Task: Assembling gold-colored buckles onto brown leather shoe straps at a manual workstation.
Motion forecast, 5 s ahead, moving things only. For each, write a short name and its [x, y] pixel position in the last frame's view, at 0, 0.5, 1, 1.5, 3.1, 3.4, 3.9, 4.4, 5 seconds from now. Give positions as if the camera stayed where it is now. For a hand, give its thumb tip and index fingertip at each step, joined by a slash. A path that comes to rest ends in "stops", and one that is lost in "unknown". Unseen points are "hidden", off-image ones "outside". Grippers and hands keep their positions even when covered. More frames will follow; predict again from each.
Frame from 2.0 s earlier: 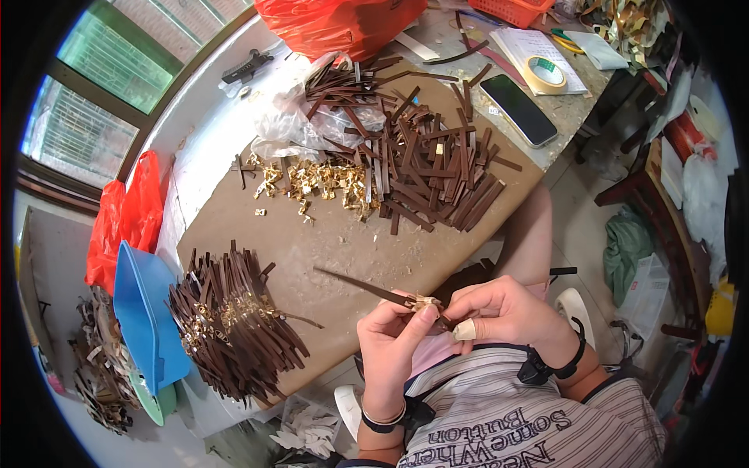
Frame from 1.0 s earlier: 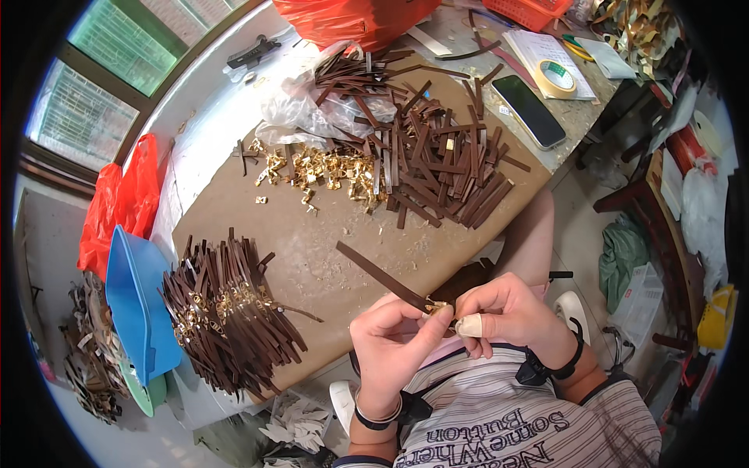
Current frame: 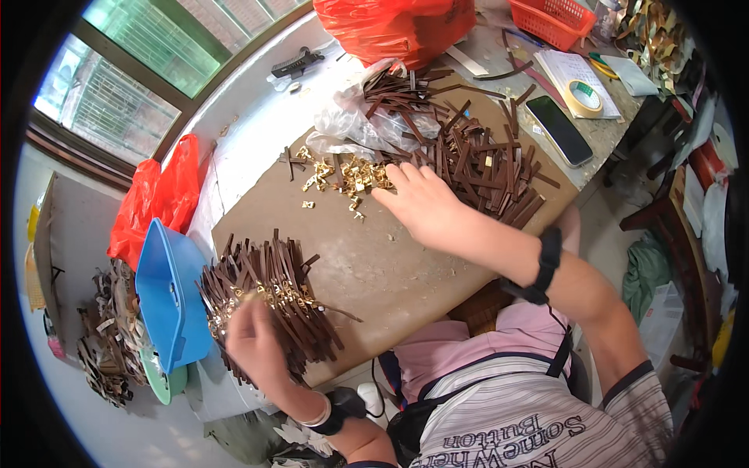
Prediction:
pile of gold buckles: [353, 178] [350, 187] [382, 200] [397, 205] stops
gold buckle: hidden hidden hidden [499, 251] [484, 320] [484, 319] [488, 320] [489, 327] [484, 322]
brown leather strap: hidden hidden hidden hidden [434, 302] [435, 304] [440, 323] [437, 321] [440, 309]
left hand: [262, 302]/[257, 296] [384, 293]/[377, 288] [398, 277]/[391, 273] [455, 208]/[455, 196] [457, 306]/[457, 297] [462, 310]/[460, 299] [469, 315]/[460, 307] [475, 323]/[464, 312] [464, 324]/[465, 320]
right hand: [407, 206]/[382, 193] [392, 219]/[377, 204] [425, 243]/[413, 235] [506, 247]/[499, 241] [502, 316]/[494, 310] [503, 316]/[496, 309] [503, 321]/[501, 312] [504, 324]/[502, 318] [501, 319]/[498, 312]

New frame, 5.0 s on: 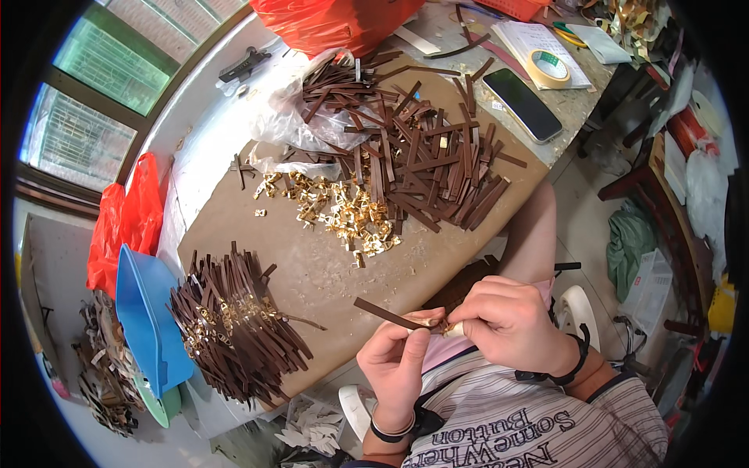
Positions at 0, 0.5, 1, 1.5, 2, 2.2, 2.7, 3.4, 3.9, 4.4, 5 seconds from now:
gold buckle: [445, 328] [446, 338] [440, 323] [442, 314] [437, 313] [438, 321] [426, 314] [519, 278] [483, 303] [462, 322] [460, 333]
brown leather strap: [396, 317] [416, 380] [449, 377] [460, 339] [452, 332] [454, 334] [442, 332] [512, 302] hidden hidden hidden
brown leather strap: hidden hidden hidden hidden hidden hidden hidden hidden [413, 241] [407, 305] [399, 318]
left hand: [424, 331]/[425, 326] [438, 337]/[428, 332] [443, 340]/[431, 354] [423, 330]/[425, 317] [432, 316]/[436, 314] [437, 326]/[437, 324] [430, 318]/[424, 321] [403, 231]/[405, 216] [425, 253]/[422, 251] [431, 304]/[423, 296] [421, 318]/[416, 310]
right hand: [465, 322]/[459, 317] [465, 326]/[459, 320] [461, 318]/[457, 310] [458, 321]/[442, 326] [463, 339]/[453, 336] [467, 342]/[459, 339] [455, 336]/[447, 342] [523, 272]/[522, 263] [488, 305]/[488, 299] [477, 311]/[470, 318] [474, 322]/[467, 326]

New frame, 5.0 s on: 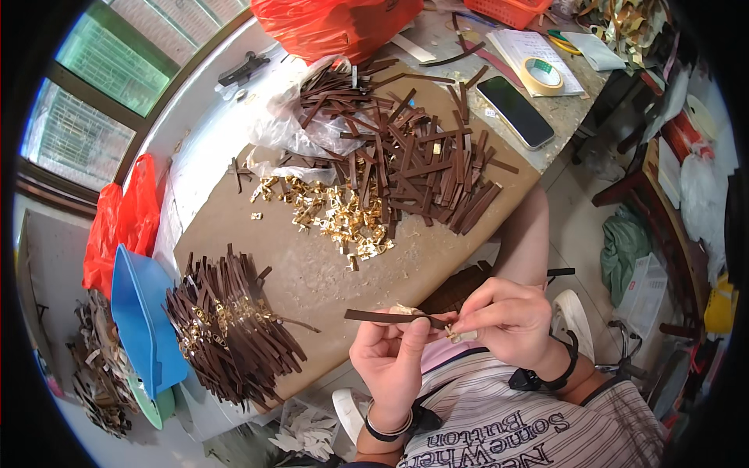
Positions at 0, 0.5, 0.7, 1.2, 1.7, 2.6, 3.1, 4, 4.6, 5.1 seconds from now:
gold buckle: [452, 333] [455, 333] [456, 335] [441, 308] [429, 313] [426, 320] [405, 330] hidden hidden hidden
brown leather strap: [392, 318] [453, 382] [439, 385] [432, 272] [397, 269] [382, 274] [366, 283] hidden hidden hidden
left hand: [414, 319]/[408, 312] [453, 335]/[441, 333] [451, 337]/[442, 340] [430, 345]/[434, 339] [430, 313]/[428, 313] [433, 319]/[422, 327] [409, 327]/[403, 330] [369, 182]/[359, 186] [367, 210]/[357, 211] [358, 300]/[356, 290]
right hand: [466, 323]/[459, 327] [472, 320]/[464, 317] [467, 323]/[466, 321] [461, 319]/[444, 308] [452, 330]/[440, 325] [452, 339]/[448, 347] [429, 344]/[420, 351] [415, 235]/[408, 221] [407, 244]/[403, 232] [427, 241]/[423, 232]

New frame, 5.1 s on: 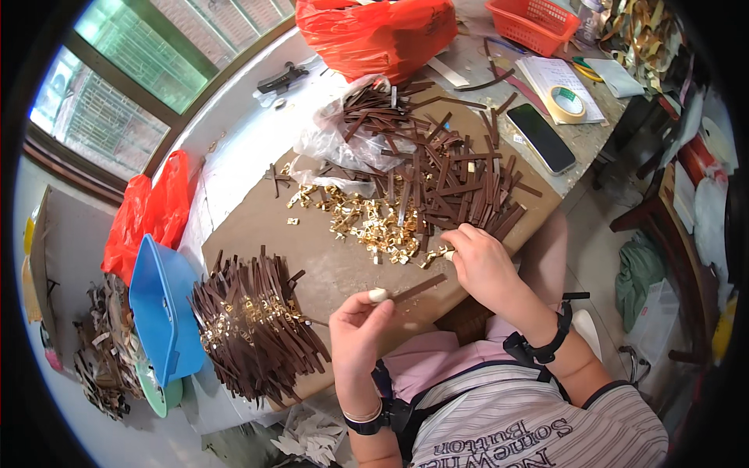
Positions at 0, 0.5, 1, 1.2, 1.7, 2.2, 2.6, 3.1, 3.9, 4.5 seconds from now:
gold buckle: hidden hidden [437, 295] [417, 255] [416, 249] [419, 279] [425, 278] [434, 300] [447, 336] [450, 341]
brown leather strap: [413, 290] [392, 296] [385, 299] [374, 298] [390, 291] [398, 285] [398, 297] [365, 294] [395, 342] [395, 346]
left hand: [390, 306]/[388, 297] [372, 289]/[362, 274] [387, 298]/[384, 288] [386, 295]/[382, 284] [404, 288]/[402, 282] [422, 288]/[423, 287] [422, 290]/[421, 286] [384, 288]/[381, 274] [417, 331]/[417, 319] [421, 335]/[420, 321]
right hand: [456, 256]/[453, 248] [453, 266]/[443, 258] [455, 286]/[443, 284] [427, 263]/[423, 254] [422, 251]/[419, 245] [431, 259]/[421, 253] [435, 279]/[424, 267] [442, 301]/[434, 294] [464, 325]/[453, 327] [469, 328]/[456, 334]

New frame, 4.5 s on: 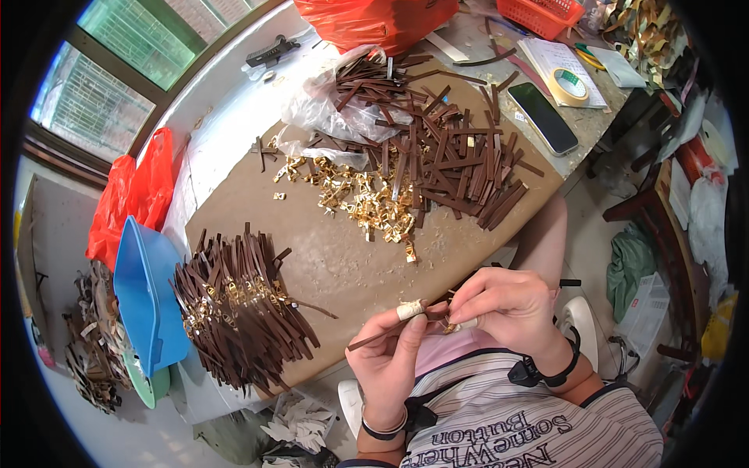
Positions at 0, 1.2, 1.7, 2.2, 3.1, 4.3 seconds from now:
gold buckle: [449, 325] [445, 329] [436, 310] [424, 301] [434, 314] [528, 271]
brown leather strap: [390, 331] [401, 370] [452, 371] [444, 321] [450, 327] [523, 293]
left hand: [418, 320]/[417, 304] [433, 334]/[422, 330] [435, 331]/[432, 338] [427, 309]/[430, 302] [439, 319]/[430, 320] [433, 222]/[435, 217]
right hand: [470, 312]/[457, 318] [455, 321]/[454, 312] [466, 304]/[455, 297] [458, 317]/[440, 310] [464, 333]/[457, 332] [534, 268]/[527, 264]

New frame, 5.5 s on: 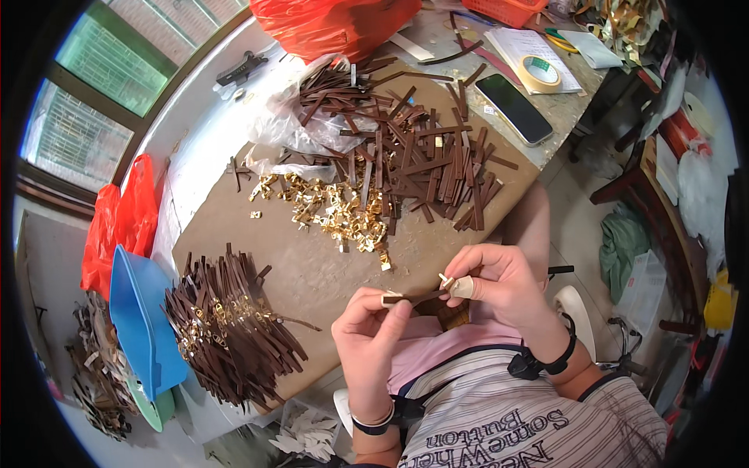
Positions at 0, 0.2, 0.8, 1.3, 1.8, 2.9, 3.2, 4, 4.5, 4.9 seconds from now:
gold buckle: [446, 282] [430, 291] [443, 315] [440, 323] [437, 331] [437, 306] [425, 304] [431, 318] [419, 314] [216, 315]
brown leather strap: [413, 298] [394, 301] [386, 307] [383, 319] [408, 366] [438, 256] [412, 266] [382, 265] [380, 259] hidden
left hand: [409, 307]/[403, 296] [419, 302]/[415, 289] [399, 306]/[398, 299] [397, 318]/[394, 309] [435, 335]/[419, 329] [428, 316]/[426, 306] [419, 312]/[415, 306] [425, 318]/[415, 316] [414, 318]/[405, 317] [216, 320]/[217, 321]
right hand: [456, 288]/[448, 280] [440, 294]/[435, 284] [461, 302]/[449, 304] [461, 311]/[449, 313] [457, 317]/[448, 316] [445, 328]/[435, 324] [441, 326]/[424, 316] [451, 333]/[443, 327] [439, 329]/[426, 330] [559, 462]/[551, 461]

